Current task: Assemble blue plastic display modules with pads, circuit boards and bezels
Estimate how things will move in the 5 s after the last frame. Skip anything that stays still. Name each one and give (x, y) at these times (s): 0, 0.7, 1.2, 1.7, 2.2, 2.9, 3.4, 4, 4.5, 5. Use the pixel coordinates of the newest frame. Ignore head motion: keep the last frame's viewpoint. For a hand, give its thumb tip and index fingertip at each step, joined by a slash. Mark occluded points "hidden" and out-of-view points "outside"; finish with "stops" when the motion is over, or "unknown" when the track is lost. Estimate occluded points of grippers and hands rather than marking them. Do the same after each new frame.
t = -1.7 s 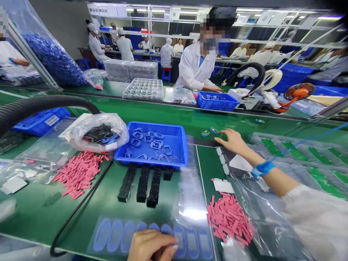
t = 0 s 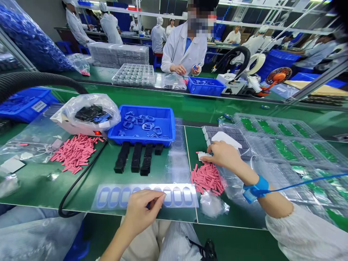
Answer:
pile of small white pads: (204, 156) (203, 145) (206, 152) (199, 150) stops
clear plastic bag: (238, 184) (238, 184) (238, 184) (238, 184) (238, 184) (238, 184) (252, 169) (260, 167) (262, 166) (256, 165)
left hand: (162, 196)/(165, 200) (162, 195)/(166, 199) (163, 196)/(166, 199) (162, 196)/(166, 199) (162, 196)/(166, 199) (163, 195)/(166, 199) (197, 197)/(201, 183) (225, 167)/(222, 166) (222, 166)/(218, 166) (223, 166)/(217, 164)
right hand: (201, 157)/(209, 154) (203, 144)/(198, 141) (204, 155)/(200, 151) (199, 152)/(195, 146) (199, 152)/(197, 143) (210, 183)/(210, 163) (252, 186)/(248, 184) (262, 178)/(259, 177) stops

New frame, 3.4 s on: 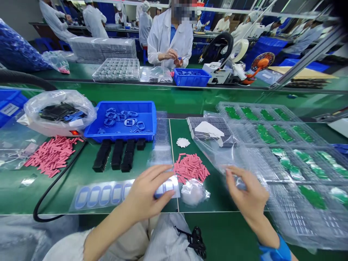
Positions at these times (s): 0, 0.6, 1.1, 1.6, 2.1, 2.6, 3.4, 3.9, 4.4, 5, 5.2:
pile of pink rubber strips: (190, 167) (190, 167) (190, 167) (190, 167) (190, 167) (190, 167) (190, 167) (190, 167) (190, 167) (195, 171) (198, 168)
clear plastic bag: (226, 156) (239, 152) (240, 152) (233, 152) (229, 151) (227, 152) (223, 160) stops
wad of clear film scraps: (194, 193) (194, 193) (194, 193) (194, 193) (194, 193) (194, 193) (192, 189) (191, 194) (194, 205) (229, 183) (228, 180)
left hand: (172, 189)/(176, 174) (205, 156)/(203, 156) (203, 156)/(200, 156) (204, 156)/(199, 155) (188, 130)/(185, 127) unknown
right hand: (228, 172)/(225, 171) (237, 164)/(234, 163) (237, 164)/(233, 164) (235, 164)/(234, 164) (234, 164)/(233, 164) (235, 164)/(234, 164) (202, 205)/(198, 198) (192, 211)/(194, 190) (200, 211)/(195, 199) (237, 186)/(230, 179) (242, 186)/(231, 182)

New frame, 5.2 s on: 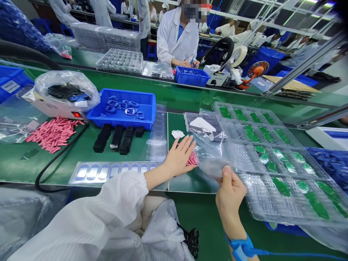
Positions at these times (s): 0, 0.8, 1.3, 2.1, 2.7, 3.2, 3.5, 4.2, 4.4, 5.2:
pile of pink rubber strips: (190, 157) (177, 153) (174, 152) (185, 155) (178, 156) stops
wad of clear film scraps: (214, 167) (192, 191) (185, 184) (182, 182) (183, 178) stops
sheet of blue bezel stickers: (116, 171) (116, 171) (116, 171) (116, 171) (125, 173) (116, 177) (112, 176) stops
left hand: (198, 166)/(196, 143) (198, 154)/(197, 136) (192, 151)/(193, 136) (193, 161)/(195, 140) (133, 181)/(138, 166) (119, 184)/(122, 169) (113, 185)/(117, 170) (153, 162)/(154, 148) (153, 165)/(154, 149) (140, 182)/(140, 169)
right hand: (225, 170)/(216, 169) (197, 196)/(194, 187) (190, 189)/(185, 184) (181, 189)/(180, 180) (180, 188)/(176, 181) (150, 184)/(149, 168) (137, 182)/(140, 161) (159, 130)/(159, 126) (160, 104)/(161, 100) (149, 119)/(151, 120)

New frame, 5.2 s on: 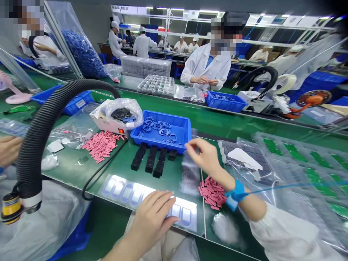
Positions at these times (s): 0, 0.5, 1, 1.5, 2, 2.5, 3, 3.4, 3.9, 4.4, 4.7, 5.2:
dark glass display panel: hidden (172, 155) (185, 249) outside outside outside outside (196, 238) (208, 247) outside outside outside
left hand: (177, 215)/(177, 199) (163, 216)/(165, 197) (176, 242)/(194, 240) outside/(211, 251) outside/(223, 255) outside outside/(222, 260) (199, 237)/(198, 222) outside/(207, 240) outside outside outside
right hand: (187, 143)/(187, 144) (174, 156)/(176, 154) (181, 243)/(184, 253) (212, 254)/outside (222, 256)/outside (225, 260)/outside outside (237, 236)/(238, 239) outside/(215, 243) outside outside outside

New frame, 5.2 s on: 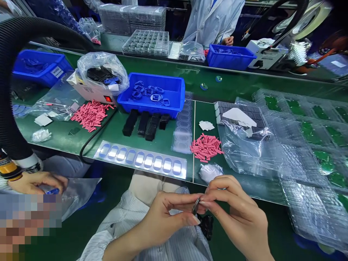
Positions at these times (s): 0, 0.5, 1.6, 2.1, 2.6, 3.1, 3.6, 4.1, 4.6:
dark glass display panel: (196, 206) (208, 194) hidden hidden hidden (203, 158) (201, 155) stops
blue plastic display frame: hidden hidden hidden hidden hidden hidden hidden (158, 98) (178, 106)
left hand: (202, 219)/(205, 196) (191, 192)/(190, 179) (150, 212)/(161, 204) unknown
right hand: (206, 196)/(203, 201) (218, 195)/(216, 200) unknown

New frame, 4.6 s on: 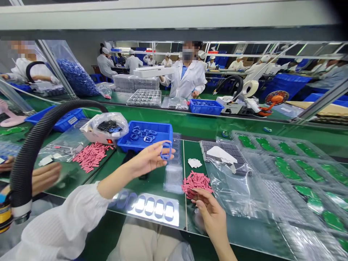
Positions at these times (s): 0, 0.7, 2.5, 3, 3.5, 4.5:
dark glass display panel: (192, 196) (179, 240) (146, 238) (153, 236) (149, 210) (153, 217)
blue plastic display frame: (166, 151) (169, 241) (146, 239) (153, 237) (149, 210) (152, 218)
left hand: (164, 147)/(171, 143) (172, 260)/(168, 227) (142, 257)/(146, 223) (145, 247)/(150, 220) unknown
right hand: (197, 199)/(194, 192) (186, 252)/(182, 228) unknown

